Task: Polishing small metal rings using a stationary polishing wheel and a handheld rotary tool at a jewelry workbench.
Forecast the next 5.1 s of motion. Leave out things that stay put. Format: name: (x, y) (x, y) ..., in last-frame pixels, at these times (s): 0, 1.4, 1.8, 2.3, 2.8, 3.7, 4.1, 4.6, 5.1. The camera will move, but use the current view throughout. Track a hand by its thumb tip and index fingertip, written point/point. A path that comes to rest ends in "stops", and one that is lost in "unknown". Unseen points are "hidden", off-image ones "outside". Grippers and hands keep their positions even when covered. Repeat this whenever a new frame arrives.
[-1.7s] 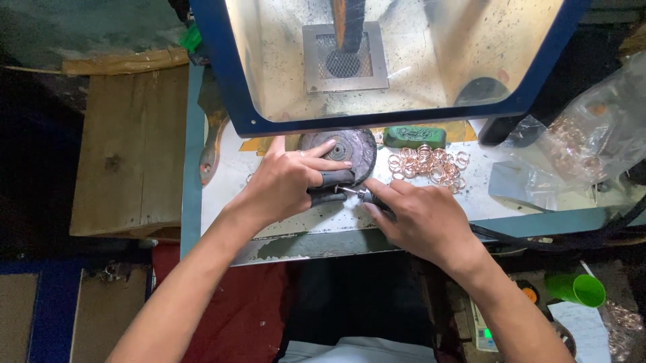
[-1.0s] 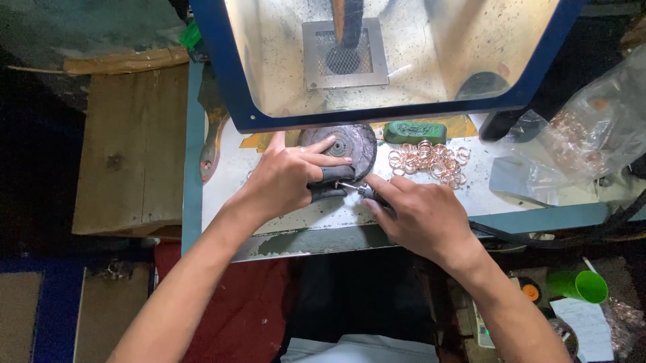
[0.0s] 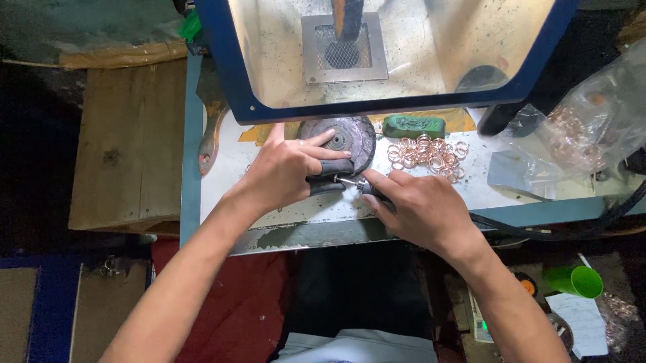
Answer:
handheld rotary tool: (367, 187) (367, 187) (397, 191) (423, 187) (420, 188) (471, 180) (463, 181) (356, 170) (347, 172)
small rose-gold ring: (336, 178) (337, 178) (337, 178) (298, 185) (281, 196) hidden hidden hidden hidden
left hand: (326, 177)/(334, 175) (326, 177)/(335, 175) (316, 170)/(333, 176) (303, 193)/(296, 187) (264, 181)/(258, 177) (303, 198)/(301, 178) (318, 209)/(311, 195) (324, 187)/(324, 185) (327, 182)/(328, 180)
right hand: (371, 197)/(364, 174) (371, 198)/(364, 174) (388, 204)/(389, 179) (412, 195)/(417, 171) (409, 197)/(414, 173) (445, 186)/(461, 159) (460, 187)/(464, 168) (347, 179)/(351, 166) (343, 178)/(348, 169)

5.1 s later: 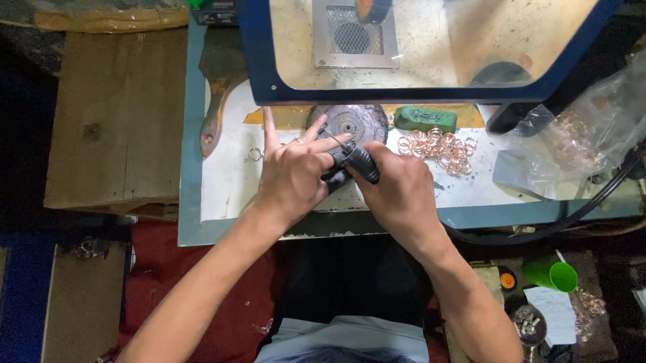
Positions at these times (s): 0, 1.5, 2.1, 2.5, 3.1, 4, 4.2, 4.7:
handheld rotary tool: (360, 162) (453, 145) (430, 163) (364, 160) (362, 154) (385, 180) stops
left hand: (339, 171)/(339, 169) (330, 157)/(327, 185) (326, 158)/(326, 183) (341, 163)/(340, 167) (347, 165)/(341, 164) (334, 160)/(346, 162) (335, 160)/(346, 162) (341, 165)/(348, 163)
right hand: (355, 168)/(361, 159) (443, 148)/(459, 135) (410, 163)/(430, 156) (354, 172)/(367, 152) (357, 166)/(367, 146) (383, 189)/(387, 170) (380, 186)/(383, 170) (379, 185)/(382, 173)

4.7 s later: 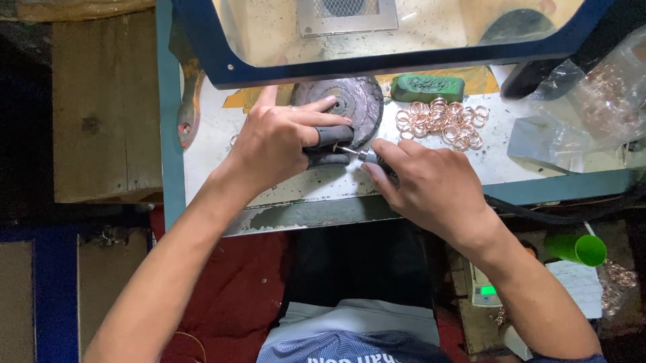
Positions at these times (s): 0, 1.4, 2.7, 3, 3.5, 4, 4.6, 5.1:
left hand: (332, 146)/(338, 143) (325, 141)/(336, 154) (306, 134)/(324, 160) (307, 136)/(330, 157) (318, 136)/(335, 154) (316, 137)/(340, 149) (321, 138)/(342, 148) (314, 137)/(335, 152)

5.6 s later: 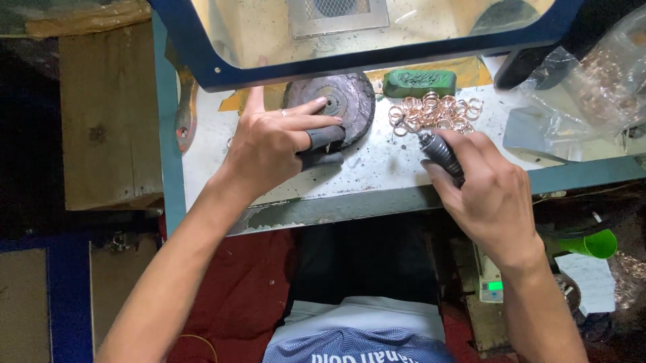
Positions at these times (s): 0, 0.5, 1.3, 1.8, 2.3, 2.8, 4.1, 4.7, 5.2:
handheld rotary tool: (438, 151) (393, 124) (355, 139) (350, 113) (345, 128) (454, 119) (445, 115) (368, 158) (368, 159)
small rose-gold ring: (328, 148) (327, 151) (256, 168) hidden hidden hidden hidden hidden hidden
left hand: (289, 137)/(300, 168) (291, 143)/(296, 173) (214, 168)/(220, 191) (315, 171)/(307, 137) (325, 151)/(325, 149) (299, 153)/(307, 179) (293, 151)/(305, 176) (287, 144)/(304, 171) (291, 143)/(309, 169)
right hand: (429, 167)/(440, 133) (391, 135)/(402, 99) (347, 149)/(351, 126) (336, 136)/(339, 124) (330, 146)/(334, 127) (443, 126)/(458, 97) (436, 119)/(452, 94) (362, 171)/(368, 145) (358, 172)/(366, 143)

